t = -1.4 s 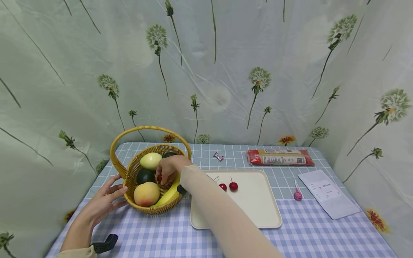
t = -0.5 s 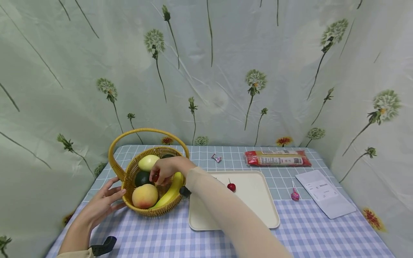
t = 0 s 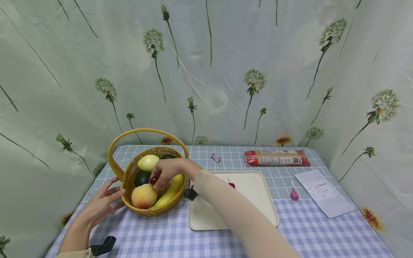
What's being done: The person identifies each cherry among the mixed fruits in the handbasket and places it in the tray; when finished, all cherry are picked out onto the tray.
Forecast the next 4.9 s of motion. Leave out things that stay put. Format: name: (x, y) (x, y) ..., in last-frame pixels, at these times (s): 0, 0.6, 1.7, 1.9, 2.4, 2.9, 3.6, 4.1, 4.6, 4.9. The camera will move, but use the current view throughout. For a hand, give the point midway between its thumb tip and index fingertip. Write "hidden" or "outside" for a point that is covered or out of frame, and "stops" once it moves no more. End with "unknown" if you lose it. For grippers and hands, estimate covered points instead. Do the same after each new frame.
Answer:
red cherry: (154, 180) (157, 180) hidden hidden hidden (156, 193) (192, 181) (229, 174) (243, 182) (241, 185)
right hand: (150, 188) (151, 187) (152, 206) (152, 206) (152, 205) (155, 196) (189, 186) (227, 178) (241, 185) (240, 188)

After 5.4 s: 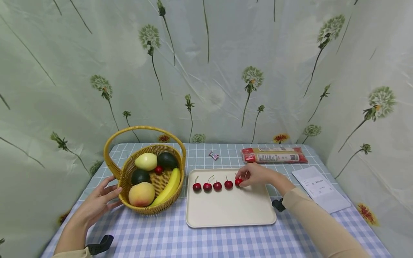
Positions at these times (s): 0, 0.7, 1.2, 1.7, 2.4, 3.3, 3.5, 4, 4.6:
red cherry: (159, 170) (159, 170) (159, 170) (159, 170) hidden hidden hidden hidden (168, 173)
right hand: (237, 185) (224, 172) (187, 173) (154, 171) (149, 175) (155, 177) (156, 181) (151, 184) (163, 177)

